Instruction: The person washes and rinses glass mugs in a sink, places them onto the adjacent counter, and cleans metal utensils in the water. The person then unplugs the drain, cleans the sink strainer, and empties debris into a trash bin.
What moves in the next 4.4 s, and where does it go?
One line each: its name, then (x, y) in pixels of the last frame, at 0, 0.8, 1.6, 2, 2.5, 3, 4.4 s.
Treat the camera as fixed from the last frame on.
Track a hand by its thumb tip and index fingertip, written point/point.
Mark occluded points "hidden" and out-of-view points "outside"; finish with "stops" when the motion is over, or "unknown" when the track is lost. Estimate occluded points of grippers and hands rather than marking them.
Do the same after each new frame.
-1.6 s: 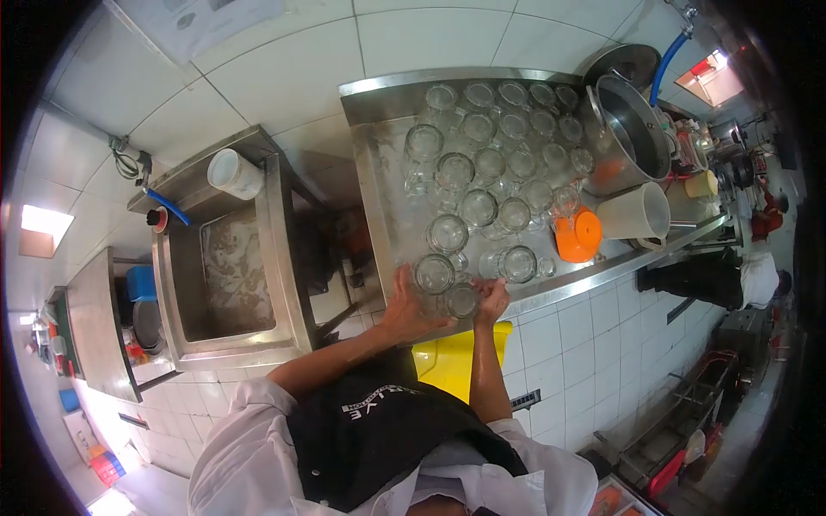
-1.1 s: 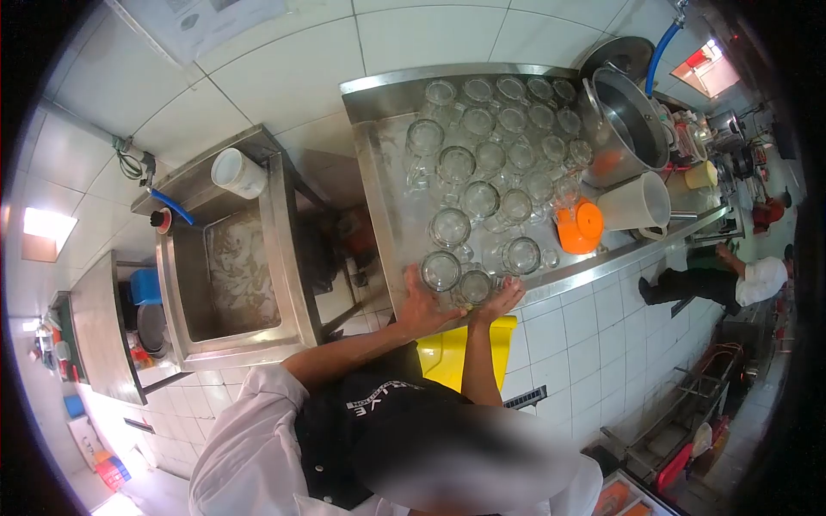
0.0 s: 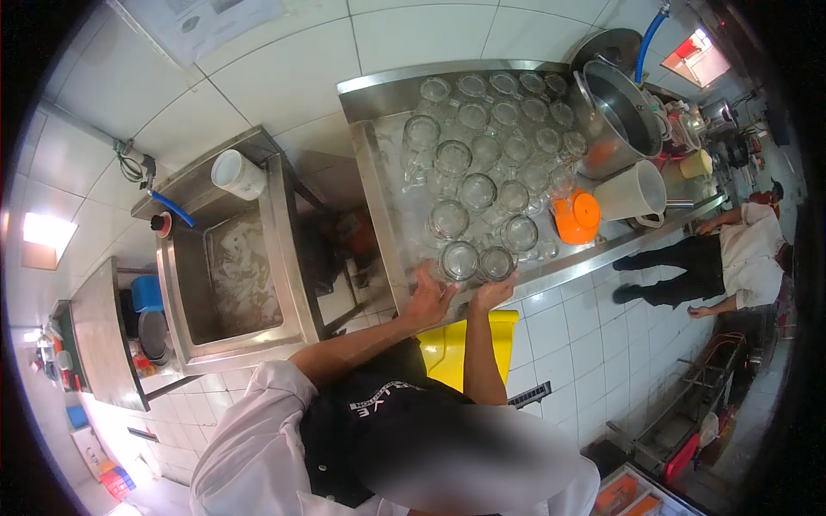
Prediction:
left hand: (457, 287)/(430, 265) (468, 285)/(476, 248) (374, 299)/(352, 254) (228, 296)/(227, 296) (260, 263)/(261, 263) (257, 244)/(254, 244) (279, 320)/(284, 318)
right hand: (516, 273)/(503, 263) (506, 248)/(521, 210) (520, 278)/(530, 270) (460, 308)/(474, 305) (254, 284)/(264, 271) (269, 255)/(283, 247) (270, 320)/(270, 318)

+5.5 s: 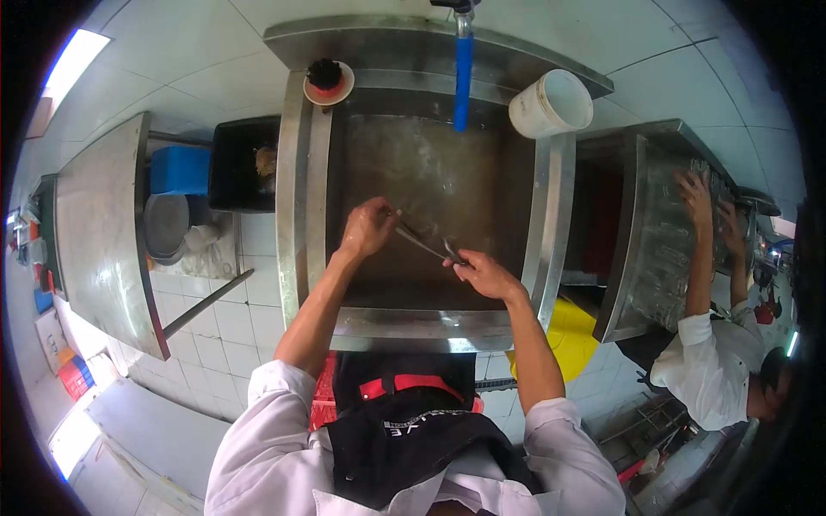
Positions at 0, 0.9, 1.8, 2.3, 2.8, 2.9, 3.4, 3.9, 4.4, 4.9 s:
bunch of metal spoons: (423, 241) (436, 237) (368, 234) (351, 257) (370, 275) (380, 273) (391, 266) (424, 212) (419, 216) (418, 205)
small scrubbing cloth: hidden hidden (552, 110) (552, 110) (552, 110) (552, 110) (552, 110) (552, 110) (546, 107) (594, 85)
left hand: (390, 214)/(391, 210) (438, 225)/(447, 236) (386, 241)/(381, 248) (371, 259)/(374, 270) (379, 275)/(375, 280) (385, 279)/(379, 283) (391, 274)/(383, 276) (435, 207)/(436, 221) (431, 218)/(423, 238) (427, 212)/(435, 223)
right hand: (457, 269)/(448, 266) (512, 239)/(502, 239) (461, 177)/(470, 165) (370, 211)/(367, 197) (458, 219)/(450, 203) (462, 221)/(458, 204) (450, 222)/(456, 212) (425, 260)/(426, 246) (531, 110)/(533, 101) (594, 99)/(595, 85)

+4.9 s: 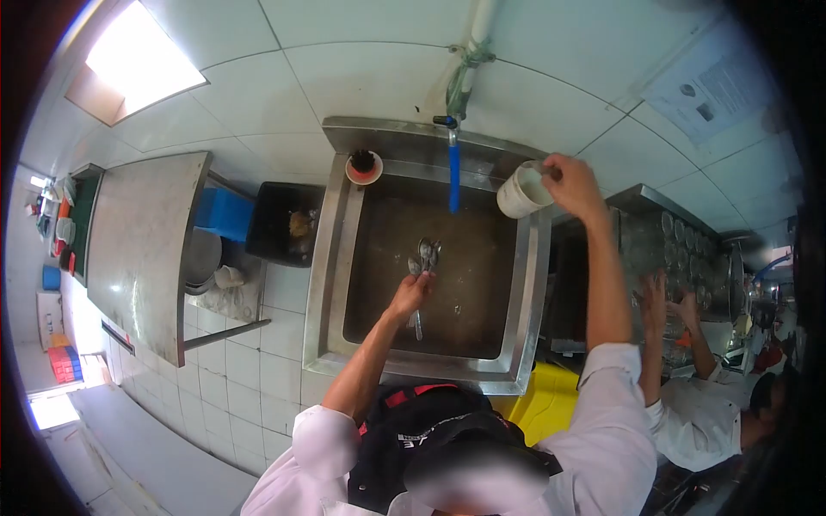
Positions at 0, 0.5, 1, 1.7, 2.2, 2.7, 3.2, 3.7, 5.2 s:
bunch of metal spoons: (422, 267) (431, 274) (444, 275) (444, 270) (446, 271) (448, 276) (433, 289) (461, 290) (445, 297)
small scrubbing cloth: (546, 170) (443, 264) (450, 239) (437, 236) (460, 243) (461, 249) hidden hidden (523, 212)
left hand: (428, 272)/(434, 282) (448, 289)/(445, 292) (449, 290)/(439, 289) (458, 293)/(459, 301) (457, 287)/(451, 298) (463, 290)/(452, 303) (460, 285)/(460, 277) (470, 302)/(465, 303) (449, 309)/(445, 321)
right hand: (542, 181)/(545, 170) (440, 263)/(444, 258) (473, 235)/(460, 239) (463, 239)/(449, 246) (485, 237)/(460, 244) (470, 254)/(464, 254) (458, 283)/(461, 280) (498, 276)/(495, 272) (551, 222)/(531, 230)

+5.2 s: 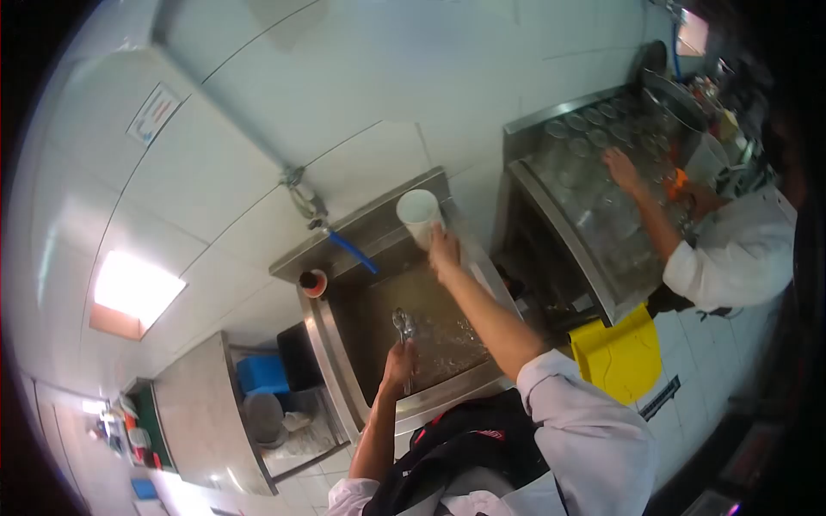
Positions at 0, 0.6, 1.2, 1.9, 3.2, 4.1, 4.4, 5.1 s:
bunch of metal spoons: (403, 333) (405, 305) (417, 308) (425, 329) (429, 339) (437, 338) (424, 335) (498, 305)
small scrubbing cloth: (431, 232) (420, 215) stops
left hand: (411, 339)/(416, 350) (405, 300)/(411, 302) (416, 295)/(419, 291) (417, 328)/(428, 342) (420, 327)/(423, 333) (429, 328)/(429, 330) (426, 325)/(436, 323) (314, 231)/(311, 228)
right hand: (435, 225)/(430, 242) (311, 242)/(309, 226) (343, 245)/(344, 231) (430, 311)/(424, 317) (430, 302)/(429, 304) (441, 328)/(442, 328) (421, 330)/(421, 339) (509, 326)/(510, 329)

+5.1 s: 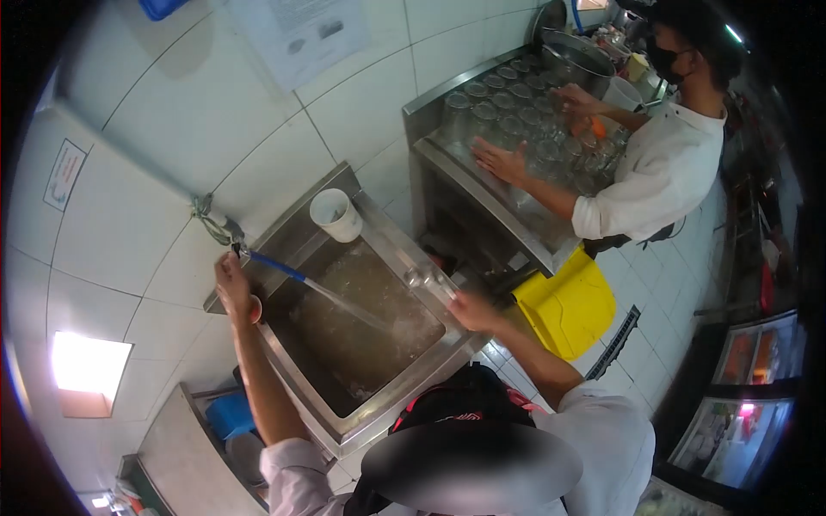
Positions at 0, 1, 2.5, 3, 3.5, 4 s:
bunch of metal spoons: (432, 284) (518, 198) stops
left hand: (233, 257)/(230, 254) (261, 279)/(253, 273) (384, 322)/(386, 323) (385, 317)/(387, 319) (387, 320)/(389, 321) (393, 324)/(393, 324)
right hand: (448, 302)/(451, 304) (517, 258)/(517, 241) (516, 153)/(492, 157) (544, 180)/(534, 176) (552, 191)/(545, 186) (546, 171)/(539, 167)

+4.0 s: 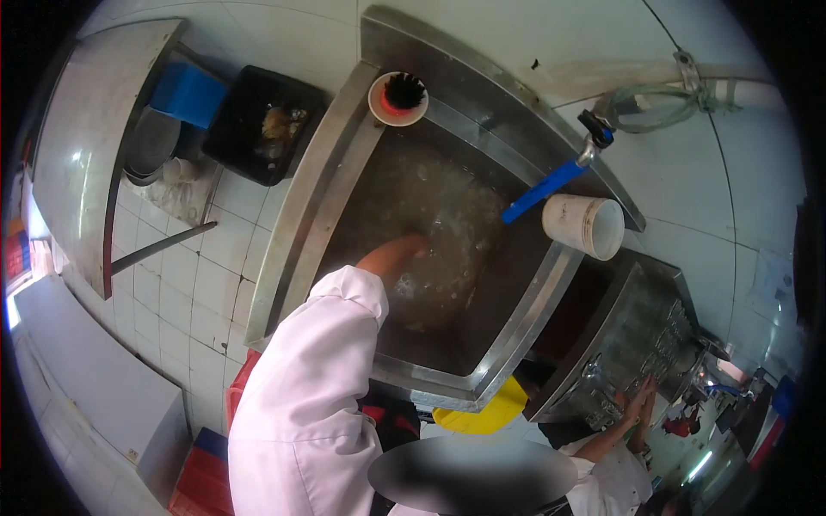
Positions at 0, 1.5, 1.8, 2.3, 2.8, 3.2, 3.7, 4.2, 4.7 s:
left hand: (419, 258)/(418, 254) (405, 257)/(407, 253) (400, 266)/(402, 262) (358, 234)/(369, 207) (329, 204)/(314, 167) stops
right hand: (623, 431)/(623, 416) (459, 429)/(467, 421) (441, 304)/(443, 292) (401, 255)/(402, 251) (411, 258)/(413, 249) (412, 258)/(414, 242) unknown

